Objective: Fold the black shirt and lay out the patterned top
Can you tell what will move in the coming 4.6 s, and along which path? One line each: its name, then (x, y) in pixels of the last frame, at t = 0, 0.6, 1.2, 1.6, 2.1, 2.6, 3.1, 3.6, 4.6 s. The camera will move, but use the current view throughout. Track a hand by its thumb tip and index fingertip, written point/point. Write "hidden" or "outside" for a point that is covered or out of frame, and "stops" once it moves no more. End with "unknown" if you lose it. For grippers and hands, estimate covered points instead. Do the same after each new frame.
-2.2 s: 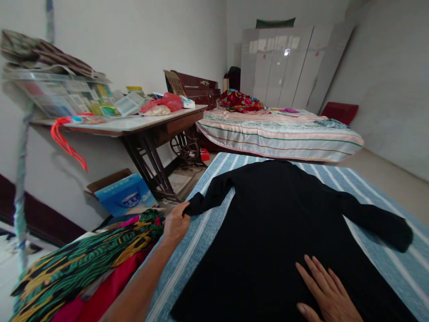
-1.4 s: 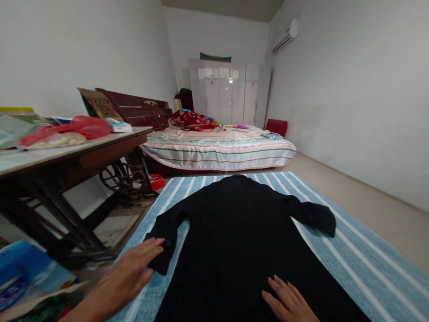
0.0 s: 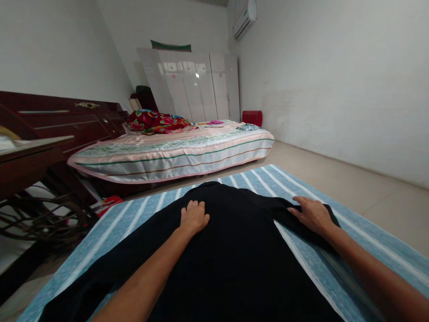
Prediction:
black long-sleeved shirt: (225, 259) (233, 254) (234, 256) (231, 255) (234, 255) (231, 257) (233, 260) (232, 272) hidden
left hand: (211, 213)/(206, 206) (237, 203)/(232, 196) (239, 201)/(234, 194) (239, 201)/(234, 194) (239, 200)/(234, 194) (239, 200)/(234, 194) (239, 201)/(234, 194) (238, 201)/(234, 198) (237, 199)/(233, 194)
right hand: (292, 205)/(295, 198) (315, 194)/(320, 199) (347, 204)/(348, 195) (363, 239)/(354, 236) (381, 187)/(382, 196) (347, 211)/(349, 207) (375, 203)/(371, 199) (400, 207)/(401, 207) unknown

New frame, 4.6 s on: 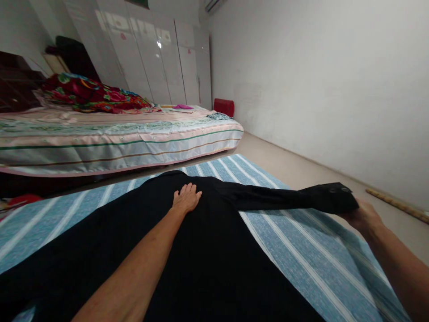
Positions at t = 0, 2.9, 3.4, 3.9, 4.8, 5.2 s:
black long-sleeved shirt: hidden (193, 262) (188, 287) (189, 291) outside outside
left hand: (201, 191)/(197, 186) (225, 176)/(227, 191) (233, 215)/(237, 209) (213, 172)/(217, 165) unknown

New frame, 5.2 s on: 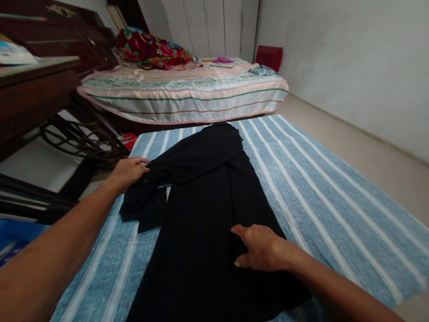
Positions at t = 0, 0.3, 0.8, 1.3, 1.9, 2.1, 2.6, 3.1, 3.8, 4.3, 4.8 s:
black long-sleeved shirt: (209, 201) (210, 202) (208, 197) (208, 197) (208, 197) (205, 185) (205, 184) (204, 181) (204, 175) stops
left hand: (148, 171)/(150, 163) (166, 177)/(166, 169) (240, 235)/(246, 218) (237, 241)/(246, 220) (214, 176)/(215, 177) (221, 172)/(221, 176) (222, 172)/(224, 173) (221, 171)/(222, 168) (221, 133)/(222, 136) (232, 133)/(229, 131) (232, 126)/(229, 125)
right hand: (238, 264)/(232, 231) (250, 283)/(238, 250) (258, 247)/(254, 220) (250, 250)/(247, 219) (223, 189)/(223, 177) (224, 193)/(223, 180) (223, 191)/(223, 178) (224, 187)/(226, 176) (223, 175)/(224, 167) (223, 174)/(224, 166) (223, 174)/(226, 163)

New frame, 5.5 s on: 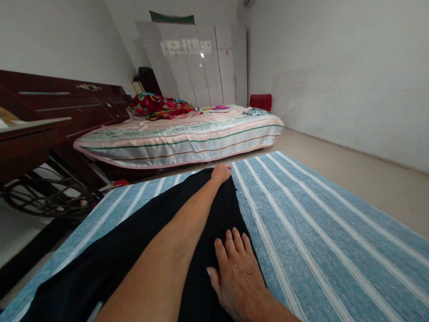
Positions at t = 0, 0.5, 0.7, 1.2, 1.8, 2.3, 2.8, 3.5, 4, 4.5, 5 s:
left hand: (233, 171)/(231, 170) (232, 172)/(229, 171) (232, 175)/(232, 173) (233, 193)/(233, 195) (231, 192)/(231, 187) (227, 189)/(224, 187) (232, 176)/(228, 181) (232, 175)/(229, 179) (228, 171)/(227, 172) (230, 178)/(231, 172) (225, 184)/(223, 174)

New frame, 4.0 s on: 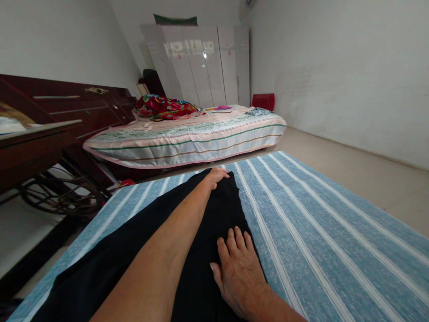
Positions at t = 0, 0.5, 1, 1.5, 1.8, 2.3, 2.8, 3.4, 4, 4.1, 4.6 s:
black long-sleeved shirt: (186, 264) (186, 263) (187, 261) (186, 259) (186, 259) (186, 258) (186, 260) (186, 261) (188, 264) (188, 265) outside
left hand: (230, 171)/(229, 172) (233, 178)/(233, 171) (227, 183)/(225, 173) (228, 173)/(226, 177) (228, 172)/(227, 173) (232, 169)/(230, 169) (234, 172)/(233, 171) (235, 179)/(234, 175) (230, 187)/(223, 180) (224, 187)/(222, 182) (238, 202)/(238, 199)

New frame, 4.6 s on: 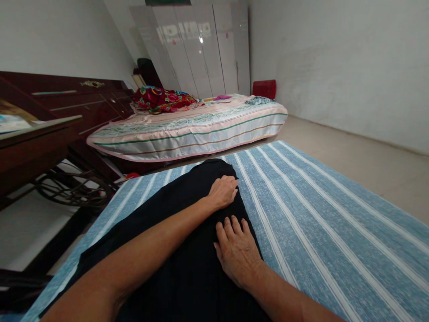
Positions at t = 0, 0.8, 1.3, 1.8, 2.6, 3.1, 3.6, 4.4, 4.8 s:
black long-sleeved shirt: (194, 249) (194, 249) (194, 249) (194, 249) (194, 249) (203, 314) (207, 286) (210, 262) (208, 262)
left hand: (236, 189)/(236, 187) (231, 261)/(234, 242) outside/(250, 298) outside unknown
right hand: (216, 241)/(217, 223) (239, 221)/(232, 214) (235, 232)/(235, 216) (231, 248)/(235, 222) (235, 278)/(242, 237) (229, 291)/(237, 244) outside/(232, 267) (239, 232)/(234, 216) (233, 233)/(234, 218)

